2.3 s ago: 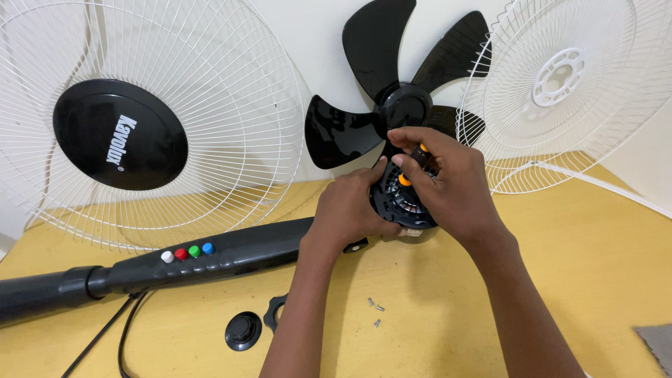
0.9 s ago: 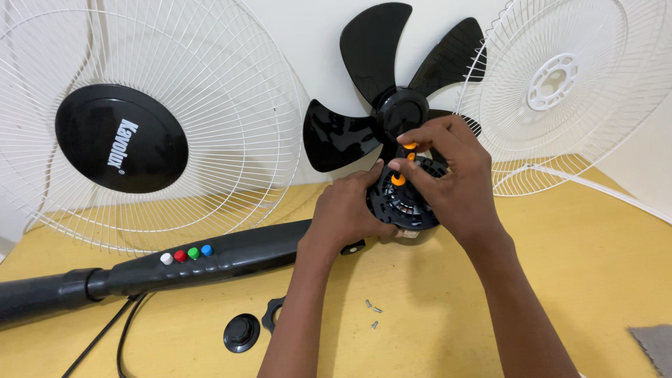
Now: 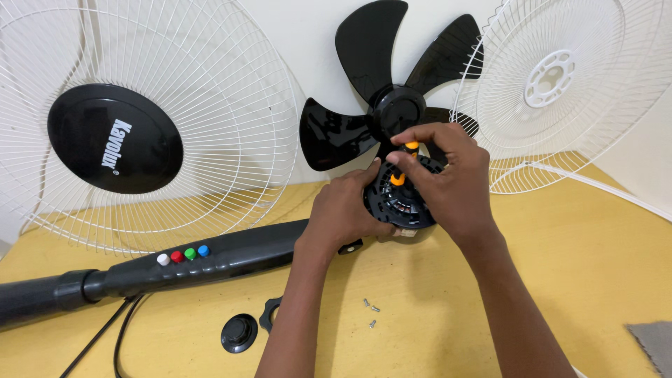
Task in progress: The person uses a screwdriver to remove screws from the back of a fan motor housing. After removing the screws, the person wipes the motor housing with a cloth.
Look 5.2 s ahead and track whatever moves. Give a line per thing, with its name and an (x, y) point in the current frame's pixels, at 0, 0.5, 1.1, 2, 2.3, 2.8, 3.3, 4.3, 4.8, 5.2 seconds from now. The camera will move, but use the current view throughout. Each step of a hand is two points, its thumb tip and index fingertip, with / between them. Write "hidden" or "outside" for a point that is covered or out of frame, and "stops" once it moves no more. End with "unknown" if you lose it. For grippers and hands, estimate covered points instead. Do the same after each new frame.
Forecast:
orange and black screwdriver: (404, 165) (400, 163) (404, 160) (433, 142) (437, 163) (444, 192) (453, 191) (469, 189) hidden hidden
black fan motor housing with pole: (400, 198) (401, 198) (402, 198) (410, 195) (407, 197) (418, 221) (426, 237) (427, 200) (425, 200) (436, 226)
left hand: (389, 240)/(377, 162) (390, 237)/(378, 160) (391, 239)/(377, 160) (392, 241)/(376, 158) (392, 240)/(377, 157) (368, 262)/(365, 193) (374, 259)/(371, 233) (368, 217)/(384, 187) (363, 220)/(378, 198) (376, 239)/(376, 229)
right hand: (394, 156)/(401, 140) (392, 166)/(403, 138) (407, 156)/(400, 132) (448, 124)/(450, 105) (410, 175)/(410, 171) (409, 224)/(421, 209) (427, 191)/(475, 229) (436, 231)/(453, 186) (430, 214)/(457, 183) (436, 180)/(461, 210)

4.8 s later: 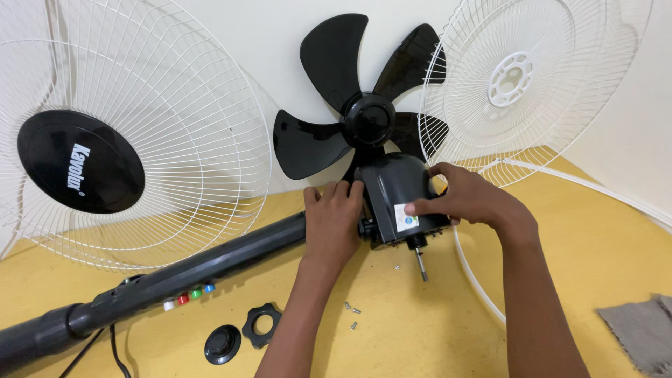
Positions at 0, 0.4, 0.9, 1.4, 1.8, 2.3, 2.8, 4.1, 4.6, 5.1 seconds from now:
orange and black screwdriver: hidden hidden hidden (476, 192) (381, 297) (379, 283) stops
black fan motor housing with pole: (402, 200) (414, 225) (410, 208) (403, 190) (403, 191) (399, 189) (402, 188) (376, 176) (396, 174) (380, 183)
gray cloth: (640, 333) (640, 333) (640, 333) (640, 333) (640, 333) (640, 333) (640, 333) outside (588, 169) (435, 205)
left hand: (344, 223)/(356, 200) (357, 241)/(357, 231) (359, 243)/(357, 221) (366, 227)/(356, 198) (365, 228)/(356, 199) (364, 226)/(354, 198) (368, 225)/(355, 188) (353, 215)/(340, 175) (368, 209)/(353, 163) (392, 221)/(352, 168)
right hand: (406, 213)/(433, 181) (410, 180)/(438, 207) (408, 182)/(428, 179) (449, 155)/(449, 154) (362, 295)/(359, 282) (403, 288)/(419, 278) (472, 261)/(482, 260) (653, 187)/(657, 184) (618, 81)/(631, 82) (400, 187)/(405, 147)

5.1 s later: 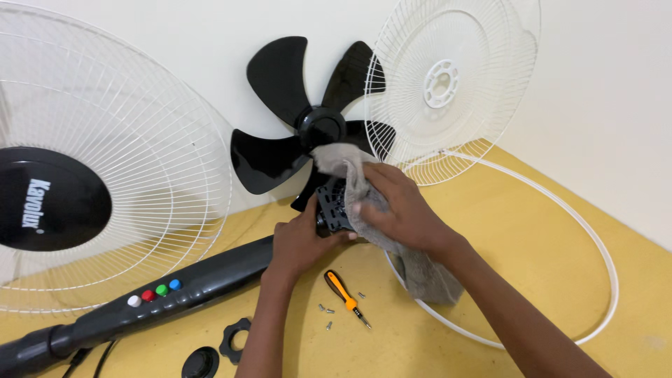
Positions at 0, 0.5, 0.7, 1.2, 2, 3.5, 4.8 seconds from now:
black fan motor housing with pole: (341, 206) (362, 210) (364, 209) (357, 218) (364, 222) (357, 201) (359, 200)
gray cloth: (394, 226) (415, 231) (415, 223) (390, 215) (395, 221) (409, 235) (410, 241)
left hand: (357, 240)/(313, 194) (364, 245)/(323, 194) (368, 244)/(326, 196) (357, 241)/(329, 212) (341, 241)/(332, 228) (358, 242)/(317, 195) (358, 241)/(317, 194)
right hand: (360, 208)/(360, 171) (392, 185)/(374, 180) (371, 167)/(348, 162) (334, 196)/(329, 195) (359, 208)/(353, 197) (375, 161)/(362, 168) (398, 177)/(382, 183)

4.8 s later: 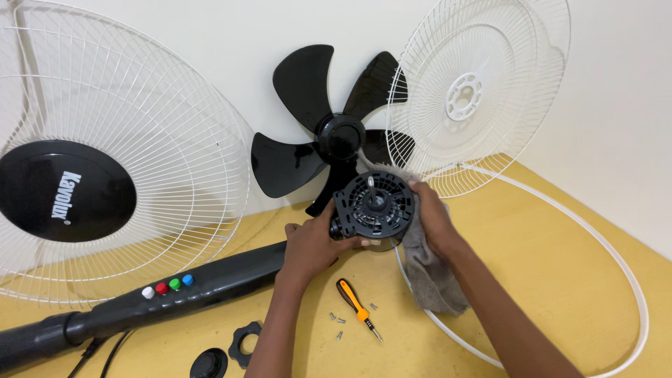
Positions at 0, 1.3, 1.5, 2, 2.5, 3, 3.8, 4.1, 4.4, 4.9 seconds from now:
black fan motor housing with pole: (375, 207) (365, 201) (365, 201) (373, 206) (372, 204) (369, 207) (361, 204) (360, 214) (365, 205) (364, 206)
gray cloth: (425, 252) (415, 260) (415, 260) (434, 267) (447, 257) (437, 271) (420, 272) stops
left hand: (372, 248)/(333, 198) (350, 241)/(332, 199) (348, 242)/(330, 200) (349, 242)/(332, 199) (348, 242)/(331, 200) (349, 242)/(330, 202) stops
right hand: (416, 185)/(399, 190) (375, 270)/(395, 269) (373, 272)/(383, 269) (398, 254)/(400, 250) (422, 188)/(423, 190) (423, 233)/(389, 200) (388, 199)/(376, 157) (379, 228)/(363, 220) (395, 200)/(381, 157) (387, 209)/(372, 164)

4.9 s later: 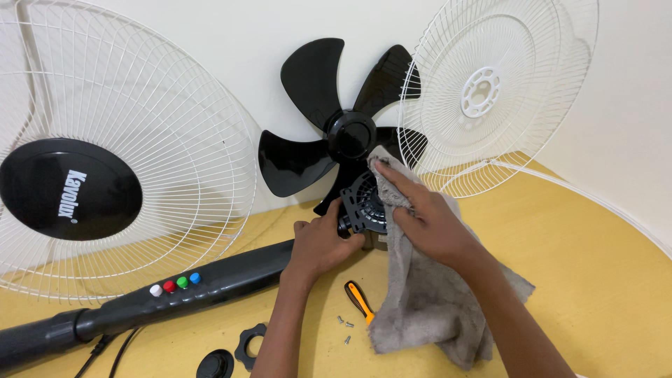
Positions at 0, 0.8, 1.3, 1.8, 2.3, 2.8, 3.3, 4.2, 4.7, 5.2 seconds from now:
right hand: (395, 209)/(380, 162) (369, 245)/(355, 215) (371, 229)/(359, 221) (418, 180)/(406, 165) (405, 191)/(390, 173) (427, 193)/(414, 179) (401, 191)/(387, 174) (423, 233)/(435, 230) (460, 235)/(455, 215) (413, 301)/(409, 293)

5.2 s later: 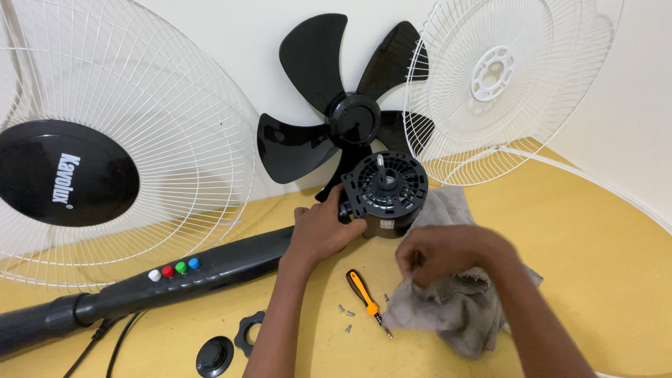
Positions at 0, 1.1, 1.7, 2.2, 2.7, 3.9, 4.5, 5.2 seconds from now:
black fan motor housing with pole: (385, 190) (394, 199) (394, 200) (400, 211) (404, 208) stops
gray cloth: (454, 278) (491, 264) stops
small silver screw: (386, 298) hidden (396, 296) (435, 189) (442, 189) (445, 192) (445, 191) (410, 176)
left hand: (362, 228)/(340, 187) (358, 249)/(346, 183) (368, 247)/(347, 207) (364, 251)/(337, 231) (371, 257)/(348, 218) (367, 243)/(339, 223) (367, 246)/(339, 223) (366, 249)/(339, 223)
right hand: (419, 292)/(415, 283) (397, 296)/(403, 287) (406, 298)/(409, 291) (437, 192)/(441, 196) (435, 195)/(449, 193) (447, 194)/(464, 198) (447, 193)/(464, 198) (414, 182)/(414, 169)

